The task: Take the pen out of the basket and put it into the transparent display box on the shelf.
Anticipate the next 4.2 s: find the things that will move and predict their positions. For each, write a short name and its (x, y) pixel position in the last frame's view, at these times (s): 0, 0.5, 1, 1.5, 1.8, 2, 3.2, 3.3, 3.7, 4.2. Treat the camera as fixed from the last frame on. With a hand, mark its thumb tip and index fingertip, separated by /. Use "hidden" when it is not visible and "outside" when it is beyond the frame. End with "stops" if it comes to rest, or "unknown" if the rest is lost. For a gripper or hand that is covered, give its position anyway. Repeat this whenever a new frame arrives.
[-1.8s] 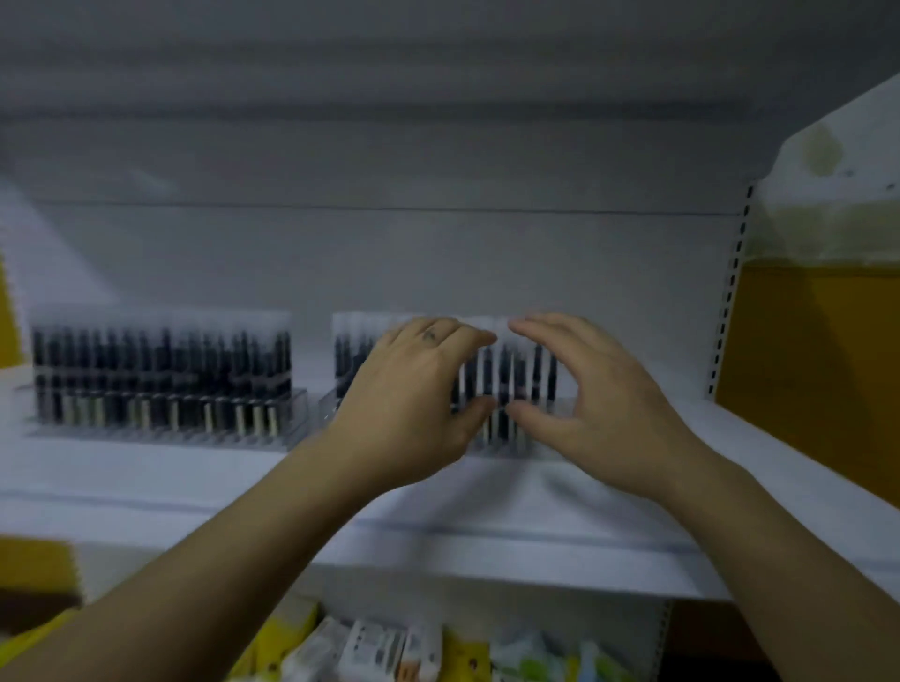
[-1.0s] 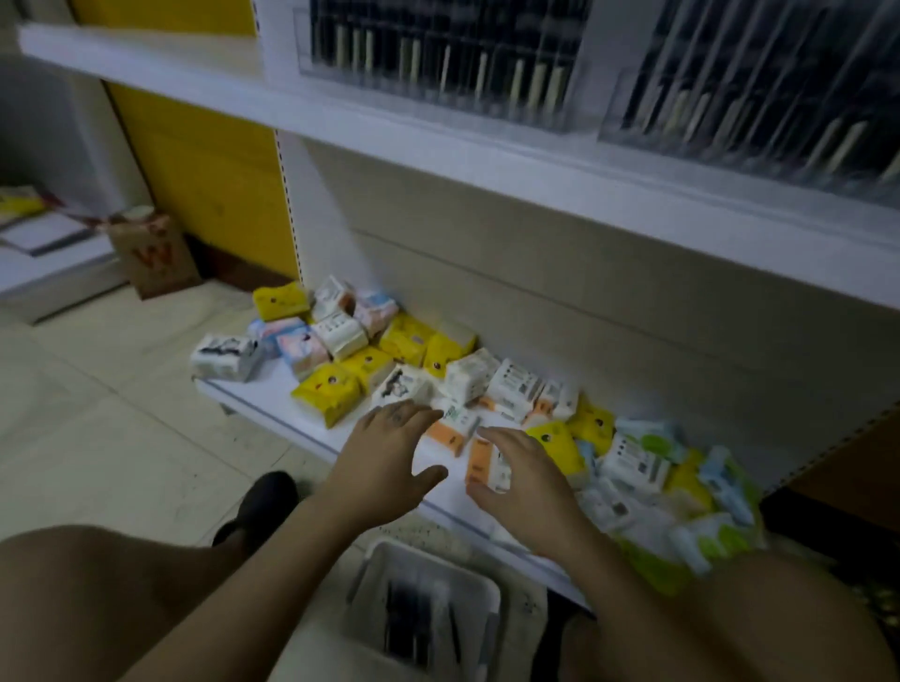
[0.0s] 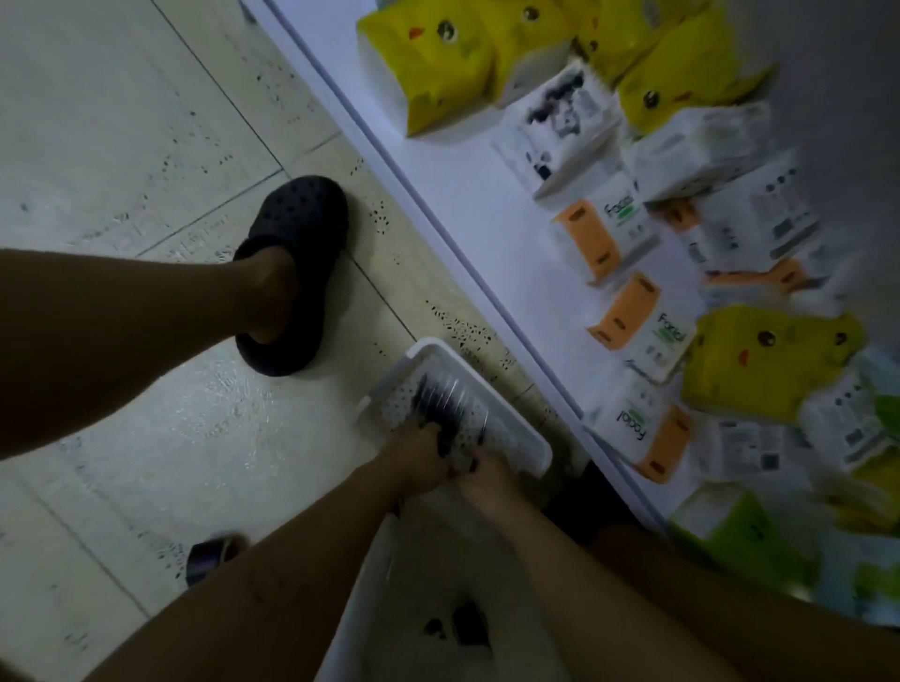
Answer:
black pen with clear cap: hidden hidden (415, 404) (464, 430) (493, 443) (601, 458) hidden hidden hidden hidden
black pen with clear cap: (478, 447) (482, 443) (467, 476) (502, 459) (540, 500) (655, 583) hidden hidden hidden hidden
left hand: (459, 460)/(445, 440) (455, 444)/(442, 408) (420, 439)/(433, 421) (466, 452)/(491, 347) (512, 449)/(547, 365) (673, 463)/(766, 382) unknown
right hand: (448, 462)/(440, 453) (453, 450)/(474, 434) (466, 446)/(460, 441) (502, 436)/(505, 392) (551, 451)/(567, 420) (679, 508)/(754, 477) unknown

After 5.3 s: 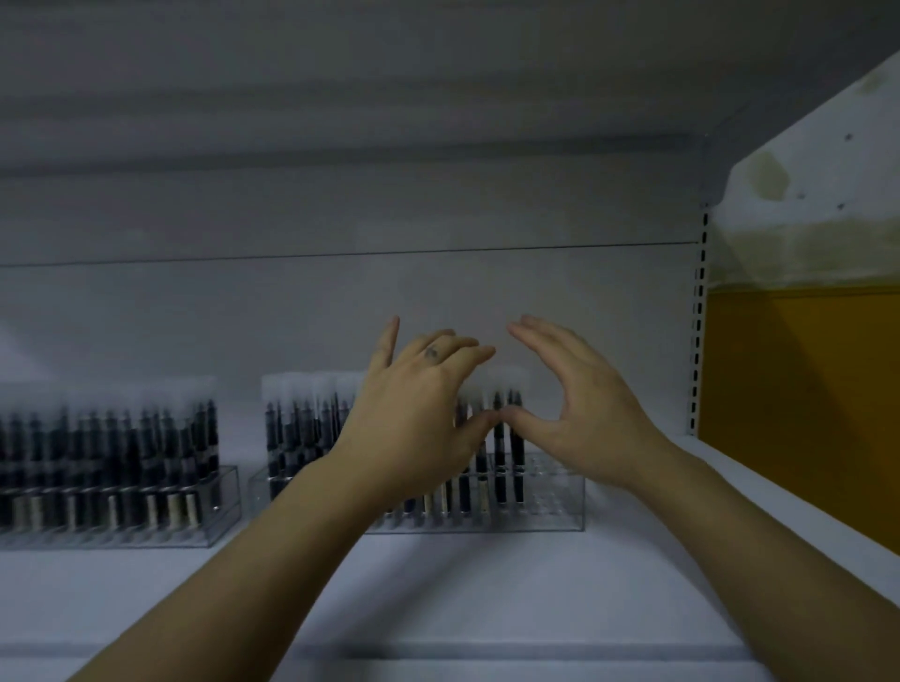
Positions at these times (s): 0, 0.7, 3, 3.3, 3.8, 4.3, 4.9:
left hand: (505, 407)/(496, 333) outside outside outside outside outside outside
right hand: (498, 408)/(509, 321) outside outside outside outside outside outside

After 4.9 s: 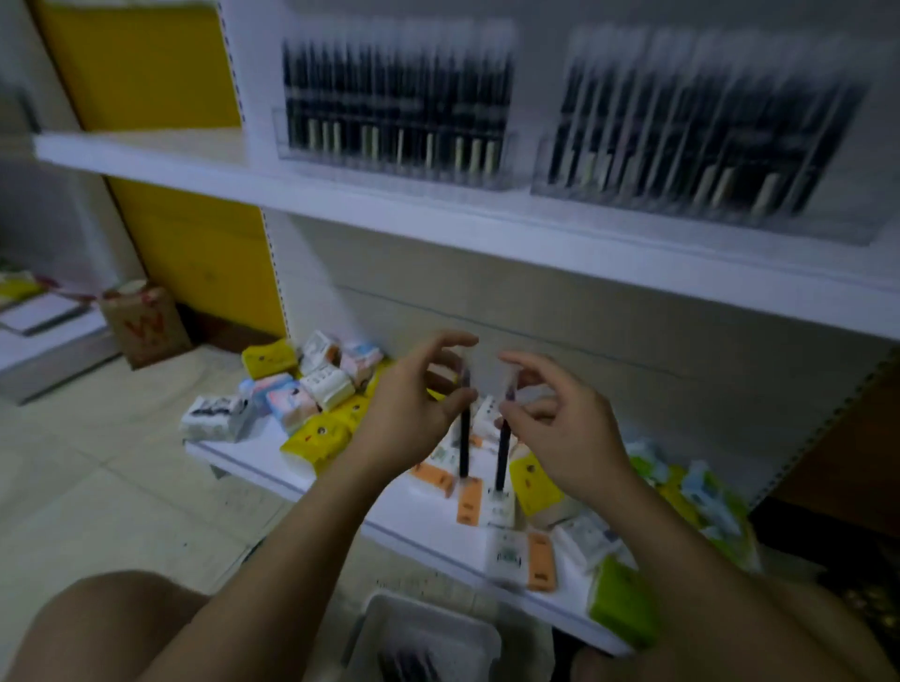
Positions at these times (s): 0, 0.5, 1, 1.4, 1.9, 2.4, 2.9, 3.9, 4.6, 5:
black pen with clear cap: (465, 426) (697, 188) (892, 62) outside (870, 63) (853, 69) (834, 107) (868, 105) hidden hidden
black pen with clear cap: (505, 437) (768, 193) outside outside (898, 68) (847, 137) (840, 143) (840, 143) hidden hidden
left hand: (472, 392)/(478, 345) (716, 147)/(793, 59) outside outside outside outside (886, 41)/outside (813, 91)/outside (428, 418)/(416, 364) (424, 548)/(406, 510)
right hand: (500, 402)/(495, 353) (780, 138)/(836, 33) outside outside outside (871, 70)/(899, 33) (872, 77)/(894, 38) (846, 123)/(897, 18) (438, 440)/(444, 378) (420, 562)/(430, 511)

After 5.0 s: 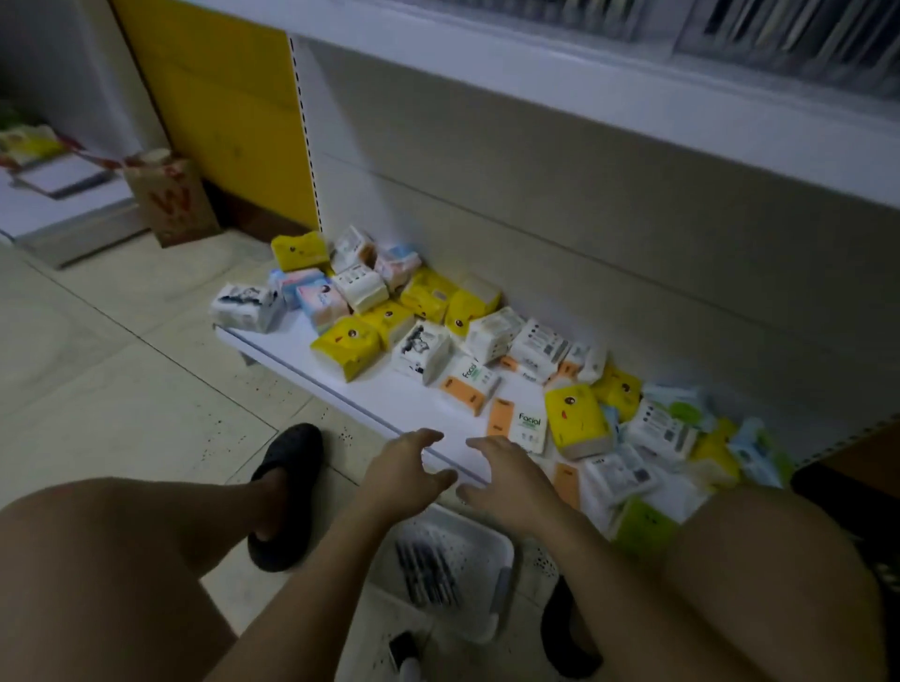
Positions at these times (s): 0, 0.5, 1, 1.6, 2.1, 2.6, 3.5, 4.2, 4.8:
black pen with clear cap: hidden hidden hidden hidden hidden hidden (420, 531) (461, 427) (708, 257)
black pen with clear cap: hidden hidden hidden hidden hidden hidden (458, 553) (496, 431) (793, 269)
left hand: (459, 470)/(441, 429) (439, 561)/(435, 562) (410, 565)/(404, 560) (425, 560)/(422, 570) (426, 550)/(426, 560) (430, 551)/(431, 552) (415, 526)/(406, 491) (463, 391)/(460, 351) (760, 183)/(838, 40)
right hand: (453, 483)/(466, 432) (464, 560)/(478, 530) (418, 575)/(424, 581) (424, 591)/(439, 561) (431, 579)/(431, 575) (429, 583)/(430, 576) (442, 542)/(431, 535) (483, 436)/(480, 401) (804, 210)/outside

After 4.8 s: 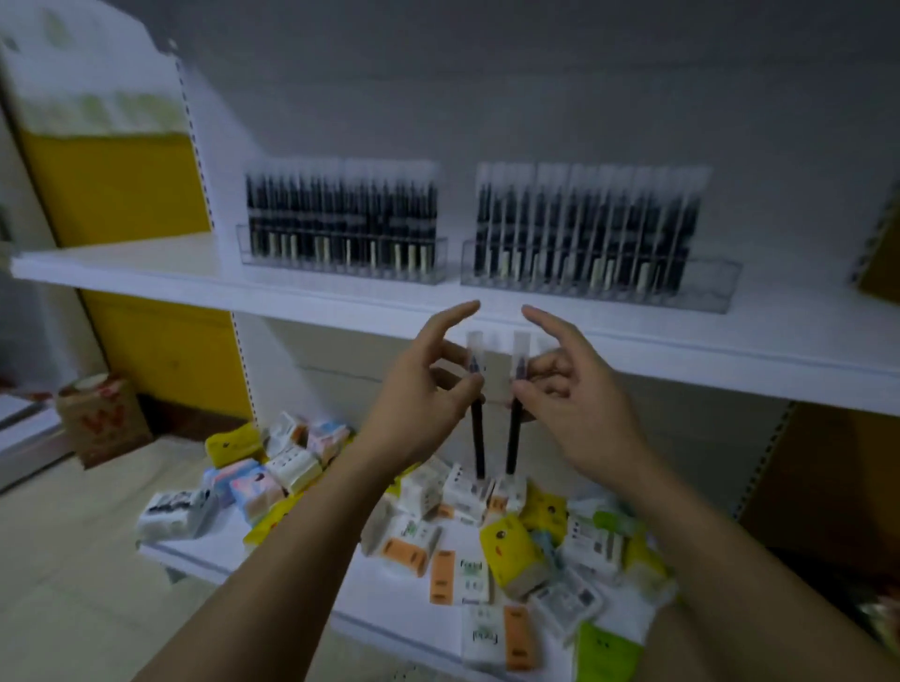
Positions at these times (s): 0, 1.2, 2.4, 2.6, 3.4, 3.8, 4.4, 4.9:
black pen with clear cap: (477, 411) (748, 169) (711, 195) (707, 194) (700, 236) (700, 234) hidden hidden
black pen with clear cap: (516, 411) (751, 182) (717, 240) (717, 241) (716, 240) (716, 240) (716, 240) hidden
left hand: (484, 369)/(484, 308) (769, 116)/(786, 84) (735, 132)/(739, 108) (727, 133)/(729, 111) (723, 181)/(724, 165) (720, 190)/(731, 128) (557, 270)/(551, 196) (374, 520)/(365, 459)
right hand: (510, 379)/(516, 313) (759, 134)/(780, 96) (722, 199)/(728, 171) (719, 202)/(727, 167) (726, 202)/(729, 170) (709, 211)/(729, 151) (556, 284)/(568, 199) (387, 530)/(389, 468)

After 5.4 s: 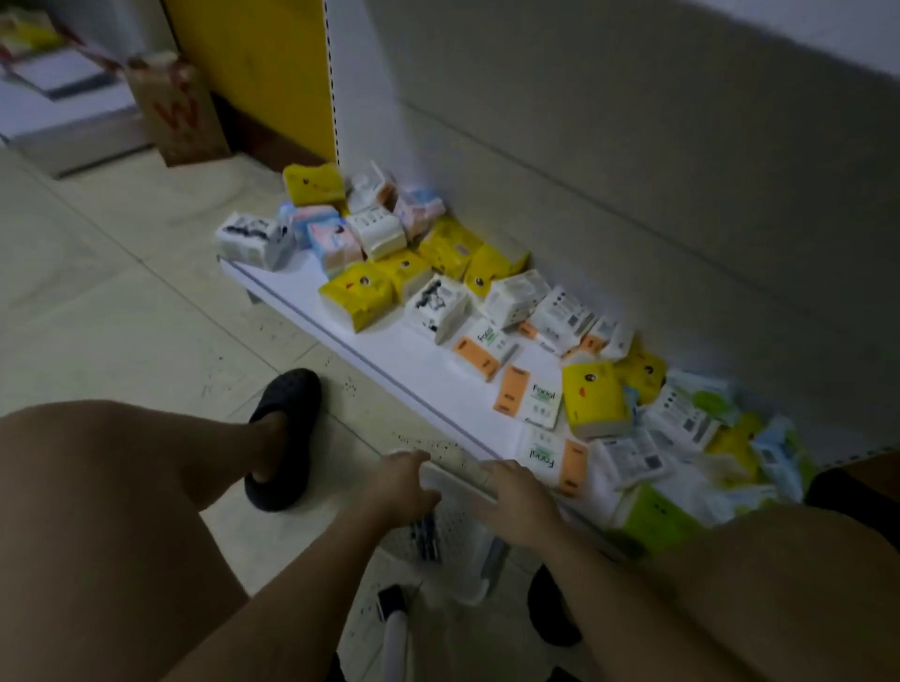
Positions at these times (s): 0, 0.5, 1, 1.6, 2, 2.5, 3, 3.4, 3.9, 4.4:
black pen with clear cap: hidden hidden hidden hidden hidden hidden (421, 529) (426, 492) (455, 420) (731, 251)
black pen with clear cap: hidden hidden hidden hidden (443, 531) (443, 532) (451, 529) (445, 513) (473, 427) (780, 277)
left hand: (443, 490)/(427, 448) (429, 514)/(432, 524) (400, 503)/(402, 502) (419, 504)/(419, 514) (414, 501)/(419, 517) (414, 498)/(416, 510) (422, 504)/(424, 500) (428, 476)/(424, 445) (460, 386)/(468, 348) (767, 181)/(871, 61)
right hand: (467, 497)/(479, 460) (436, 522)/(437, 522) (409, 523)/(405, 526) (427, 517)/(419, 525) (436, 509)/(428, 513) (434, 517)/(429, 530) (439, 510)/(430, 509) (431, 496)/(423, 461) (472, 398)/(473, 359) (789, 212)/outside

